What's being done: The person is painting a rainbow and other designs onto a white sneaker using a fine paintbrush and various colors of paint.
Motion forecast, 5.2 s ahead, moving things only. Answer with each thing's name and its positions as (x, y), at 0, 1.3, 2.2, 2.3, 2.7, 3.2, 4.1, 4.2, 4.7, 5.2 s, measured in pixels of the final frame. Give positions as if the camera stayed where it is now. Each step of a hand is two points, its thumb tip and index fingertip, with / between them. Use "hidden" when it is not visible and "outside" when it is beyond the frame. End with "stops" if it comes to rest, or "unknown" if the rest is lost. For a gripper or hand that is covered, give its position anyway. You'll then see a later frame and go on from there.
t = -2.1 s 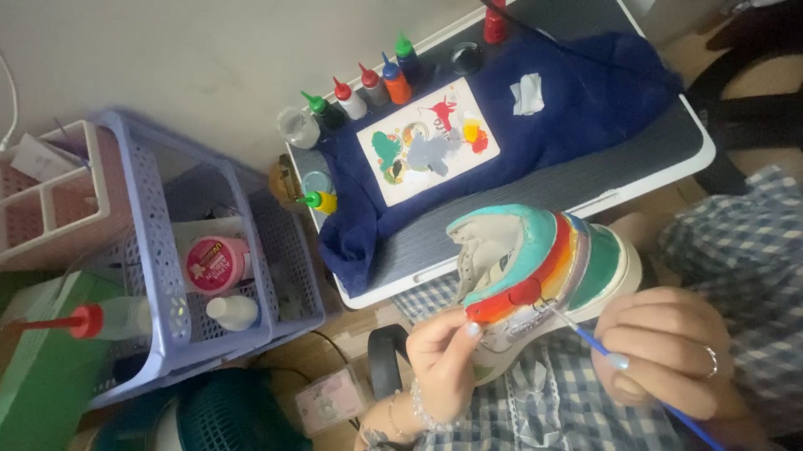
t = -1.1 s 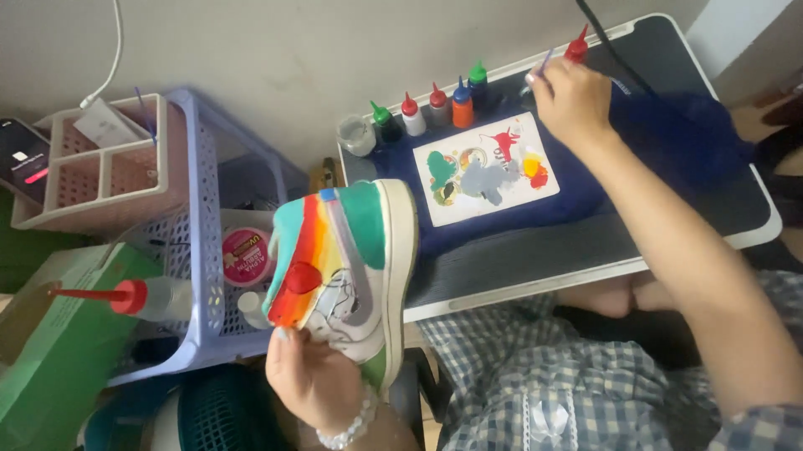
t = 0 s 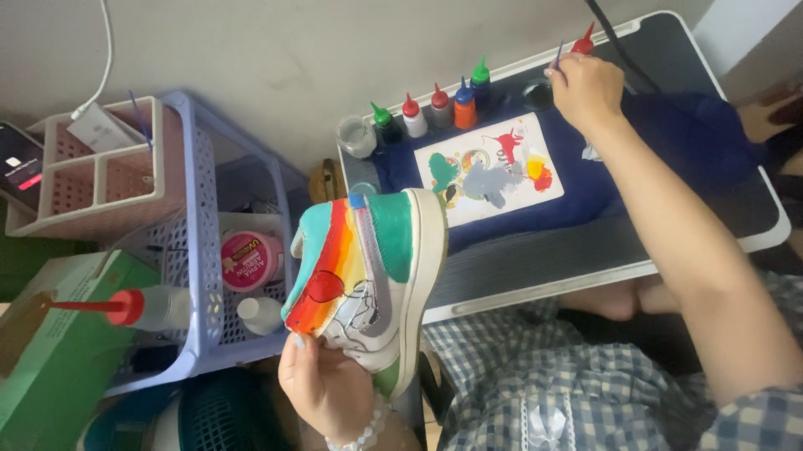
rainbow-painted white sneaker: (366, 282) (438, 284) (572, 348) (571, 349) (570, 345) (446, 316) (368, 301) (380, 302) (420, 299) (423, 304)
fine blue paintbrush: (557, 63) (727, 215) outside outside outside (742, 238) (594, 78) (598, 101) (631, 188) (699, 284)
left hand: (300, 339)/(319, 313) (373, 327)/(384, 309) (473, 394)/(483, 380) (474, 395)/(482, 382) (475, 388)/(486, 375) (360, 366)/(376, 336) (298, 377)/(306, 337) (309, 371)/(323, 329) (342, 352)/(359, 348) (355, 354)/(367, 335)
right hand: (555, 70)/(562, 72) (741, 226)/(755, 215) outside outside outside (713, 218)/(713, 213) (589, 83)/(587, 87) (589, 103)/(585, 101) (610, 203)/(585, 203) (708, 286)/(688, 279)

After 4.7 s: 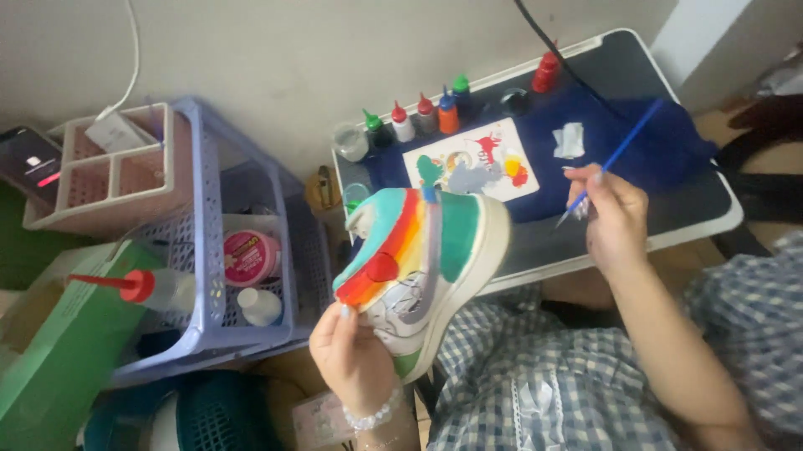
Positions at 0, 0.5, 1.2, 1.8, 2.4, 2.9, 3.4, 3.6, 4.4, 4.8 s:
rainbow-painted white sneaker: (420, 266) (424, 271) (518, 289) (506, 284) stops
fine blue paintbrush: (607, 167) (662, 232) (640, 383) (700, 298) (644, 389) (594, 391) (586, 380) (586, 379) (594, 378) (585, 382)
left hand: (350, 313)/(365, 310) (361, 315)/(372, 299) (433, 324)/(445, 314) (432, 321)/(443, 306) (427, 328)/(437, 309) stops
right hand: (590, 181)/(568, 183) (670, 234)/(653, 228) (613, 387)/(624, 365) (694, 308)/(668, 303) (629, 382)/(645, 367) (571, 378)/(600, 366) (561, 372)/(591, 359) (558, 368)/(587, 357) (563, 363)/(592, 355) (558, 371)/(584, 362)

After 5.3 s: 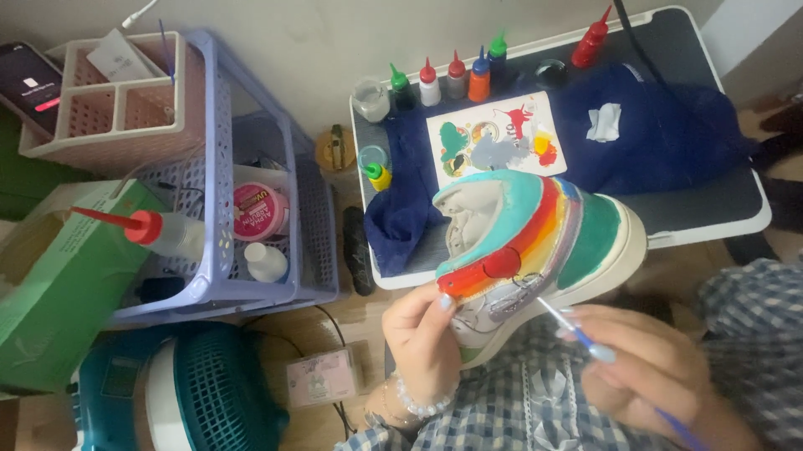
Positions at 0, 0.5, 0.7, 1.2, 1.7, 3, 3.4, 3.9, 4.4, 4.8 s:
rainbow-painted white sneaker: (532, 257) (509, 247) (510, 247) (509, 246) (509, 246) (513, 249) (518, 253) stops
fine blue paintbrush: (617, 370) (585, 371) (576, 372) (563, 361) (565, 361) (602, 367) (638, 363) (630, 361) (625, 357) (632, 357)
left hand: (449, 304)/(459, 289) (433, 306)/(443, 285) (434, 306)/(445, 285) (434, 308)/(445, 284) (434, 308)/(447, 286) (437, 309)/(447, 285) (444, 308)/(452, 285) stops
right hand: (593, 354)/(631, 357) (556, 353)/(591, 359) (544, 349)/(576, 360) (533, 348)/(557, 348) (535, 345)/(555, 342) (562, 350)/(586, 340) (592, 344)/(623, 324) (580, 333)/(610, 319) stops

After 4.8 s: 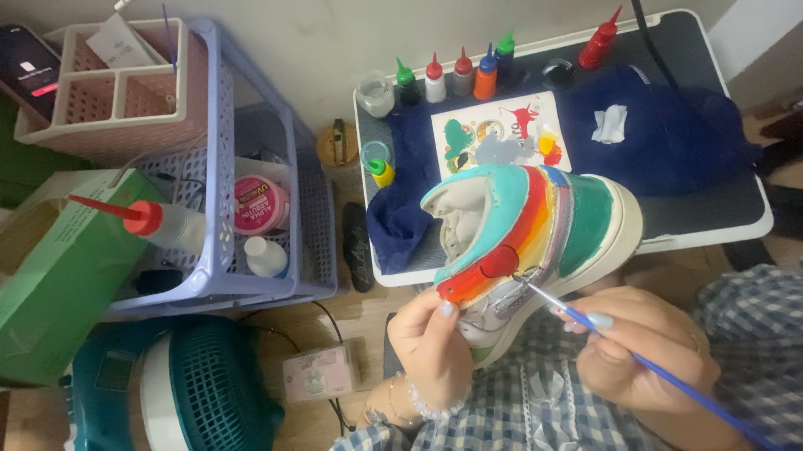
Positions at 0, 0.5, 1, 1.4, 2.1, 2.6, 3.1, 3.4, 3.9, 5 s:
rainbow-painted white sneaker: (527, 253) (527, 253) (527, 253) (528, 251) (551, 274) (546, 278) (539, 278) (538, 278) (540, 278) (547, 278)
fine blue paintbrush: (640, 358) (633, 359) (643, 356) (649, 355) (707, 341) (700, 337) (691, 337) (688, 335) (693, 344) (717, 333)
left hand: (451, 309)/(460, 289) (451, 310)/(460, 288) (450, 310)/(459, 289) (449, 310)/(458, 289) (485, 314)/(497, 301) (488, 319)/(501, 306) (485, 319)/(497, 306) stops
right hand: (588, 331)/(619, 318) (584, 332)/(615, 319) (591, 326)/(620, 316) (600, 321)/(629, 313) (624, 335)/(639, 308) (597, 328)/(611, 306) (585, 319)/(595, 303) (581, 315)/(597, 298) (588, 316)/(606, 296) (618, 309)/(635, 290)

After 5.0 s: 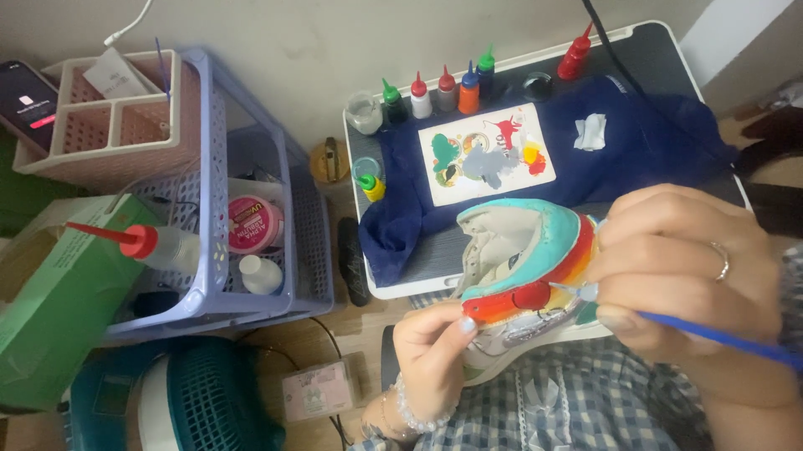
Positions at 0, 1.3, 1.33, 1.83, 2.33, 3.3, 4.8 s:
rainbow-painted white sneaker: (529, 282) (527, 283) (527, 283) (527, 283) (535, 280) (568, 283) (599, 278)
fine blue paintbrush: (678, 324) (675, 325) (675, 325) (684, 329) (668, 332) (745, 350) (663, 382)
left hand: (472, 328)/(481, 313) (470, 326)/(478, 313) (470, 327)/(478, 312) (469, 328)/(478, 313) (457, 318)/(468, 301) (474, 271)/(491, 262) (517, 308)/(527, 298)
right hand: (588, 307)/(603, 288) (584, 308)/(596, 288) (583, 309)/(596, 289) (595, 316)/(604, 293) (645, 345)/(654, 322) (771, 365)/(751, 369) (651, 396)/(672, 376)

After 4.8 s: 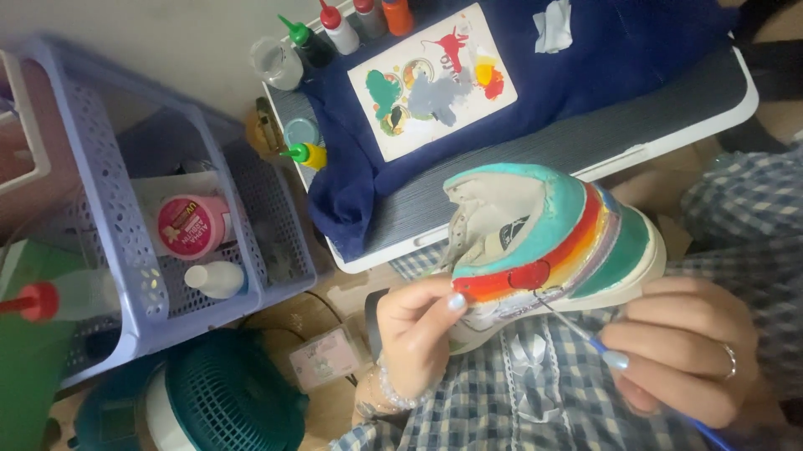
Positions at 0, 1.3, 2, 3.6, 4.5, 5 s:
rainbow-painted white sneaker: (550, 251) (551, 248) (516, 218) (502, 171) (506, 181) (493, 174)
fine blue paintbrush: (627, 370) (680, 378) (744, 284) outside (796, 249) (775, 239)
left hand: (460, 302)/(469, 289) (458, 291)/(471, 280) (458, 208)/(471, 204) (512, 205)/(519, 191) (466, 198)/(469, 188) (433, 174)/(440, 169)
right hand: (615, 385)/(637, 364) (657, 383)/(679, 368) (757, 290)/(761, 265) outside/(792, 281) outside outside/(793, 250)

